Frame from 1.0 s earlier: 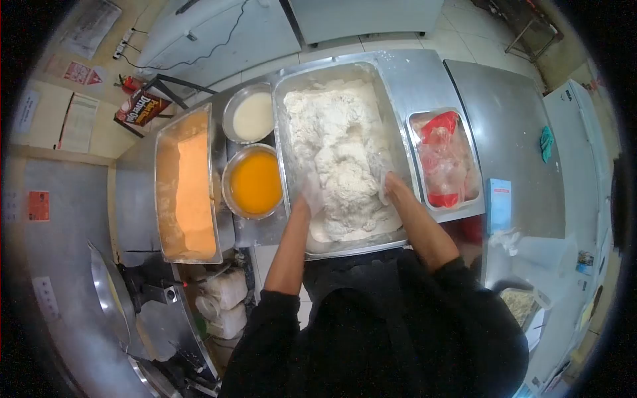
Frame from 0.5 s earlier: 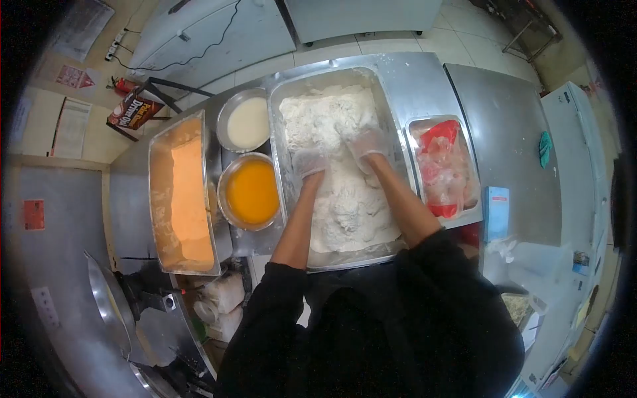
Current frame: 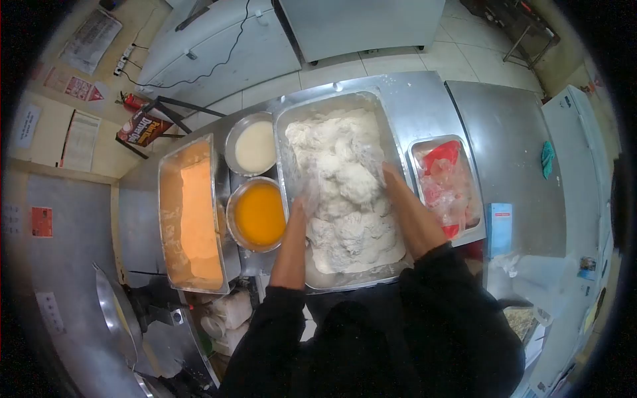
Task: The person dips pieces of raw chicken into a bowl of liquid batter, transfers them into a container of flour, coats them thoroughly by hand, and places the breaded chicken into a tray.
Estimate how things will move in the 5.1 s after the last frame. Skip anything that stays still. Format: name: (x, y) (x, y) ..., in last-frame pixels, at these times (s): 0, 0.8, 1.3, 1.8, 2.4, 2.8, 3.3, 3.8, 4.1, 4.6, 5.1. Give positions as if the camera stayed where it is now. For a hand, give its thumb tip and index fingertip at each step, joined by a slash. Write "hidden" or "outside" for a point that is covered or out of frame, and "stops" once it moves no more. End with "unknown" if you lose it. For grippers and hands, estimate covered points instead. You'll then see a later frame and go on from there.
flour-coated chicken pieces: (348, 186) (339, 179) (340, 198) (345, 186) (344, 180) (349, 189) (351, 200) (348, 178) (344, 173) (338, 172) (344, 169)
left hand: (323, 182)/(323, 177) (304, 166)/(310, 165) (318, 192)/(323, 190) (316, 206)/(325, 206) (319, 207)/(322, 206) (325, 194)/(338, 188) (339, 243)/(344, 237) (324, 222)/(325, 211) (361, 240)/(361, 225) (328, 229)/(330, 219) (357, 237)/(354, 221)
right hand: (357, 160)/(355, 169) (349, 146)/(343, 153) (348, 188)/(361, 176) (355, 163)/(368, 166) (359, 178)/(370, 176) (358, 183)/(356, 190) (363, 217)/(375, 214) (380, 207)/(379, 196) (373, 229)/(379, 224) (379, 181)/(373, 170) (369, 227)/(373, 218)

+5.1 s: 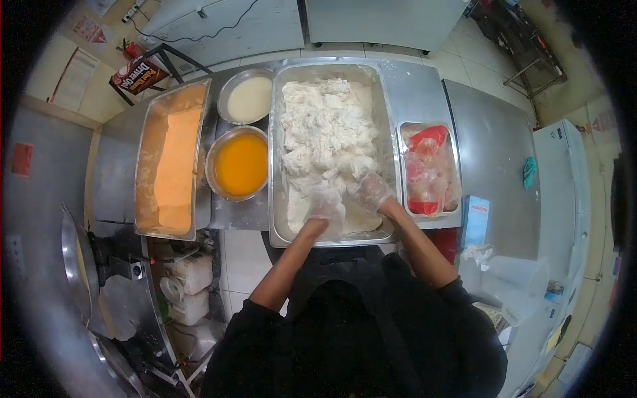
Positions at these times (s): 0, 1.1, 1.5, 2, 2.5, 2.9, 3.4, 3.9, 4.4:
left hand: (337, 195)/(336, 179) (448, 164)/(448, 161) (450, 153)/(448, 158) (449, 164)/(451, 153) (431, 180)/(433, 176) (457, 159)/(452, 158) (446, 189)/(444, 181) (447, 203)/(449, 196) (465, 164)/(463, 158)
right hand: (351, 186)/(356, 179) (425, 173)/(429, 159) (449, 166)/(457, 157) (448, 173)/(452, 165) (471, 157)/(476, 149) (454, 178)/(461, 169) (456, 162)/(468, 152) (444, 159)/(461, 148) (444, 190)/(440, 182)

